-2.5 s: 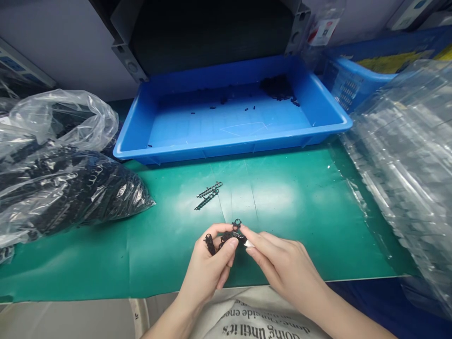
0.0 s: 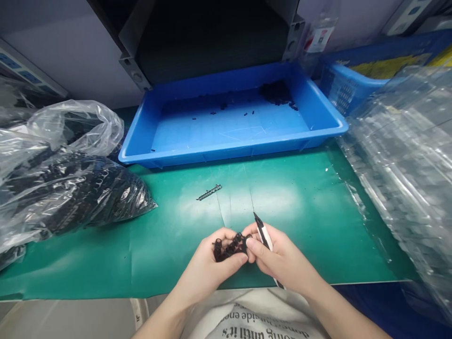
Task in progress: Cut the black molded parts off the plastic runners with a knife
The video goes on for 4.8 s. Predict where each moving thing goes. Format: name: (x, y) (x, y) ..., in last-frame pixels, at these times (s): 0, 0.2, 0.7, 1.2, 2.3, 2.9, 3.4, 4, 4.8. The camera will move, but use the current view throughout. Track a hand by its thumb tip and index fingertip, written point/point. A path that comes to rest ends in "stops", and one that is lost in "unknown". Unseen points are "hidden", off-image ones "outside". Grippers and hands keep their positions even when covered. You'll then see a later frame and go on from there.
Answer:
white and black craft knife: (267, 245) (257, 241) (247, 246) (246, 245) (266, 236) (264, 227) (249, 243) stops
bunch of black molded parts: (225, 249) (216, 240) (217, 239) (216, 239) (208, 203) (217, 235) stops
black molded plastic strip: (209, 192) (209, 192) (209, 192) (209, 192) (223, 199) (236, 228) stops
black molded plastic strip: (241, 242) (235, 229) (235, 231) (234, 231) hidden hidden hidden hidden hidden
left hand: (245, 253)/(237, 250) (238, 238)/(233, 235) (235, 238)/(231, 236) (234, 237)/(230, 237) (216, 204)/(212, 208) (237, 238)/(235, 232) stops
right hand: (247, 236)/(243, 238) (252, 241)/(238, 225) (250, 249)/(235, 229) (249, 246)/(235, 229) (251, 232)/(245, 219) (253, 228)/(241, 217) (252, 246)/(235, 225) stops

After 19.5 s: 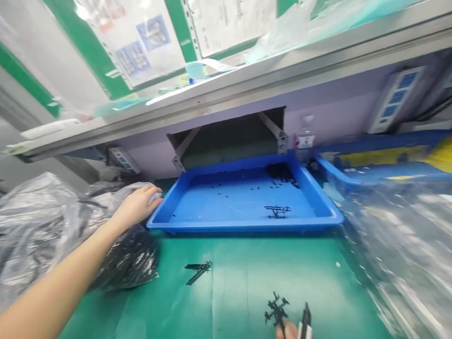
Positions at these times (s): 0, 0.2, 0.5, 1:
left hand: (167, 198)/(168, 197) (229, 285)/(236, 256) (274, 335)/(275, 308) (257, 267)/(260, 253)

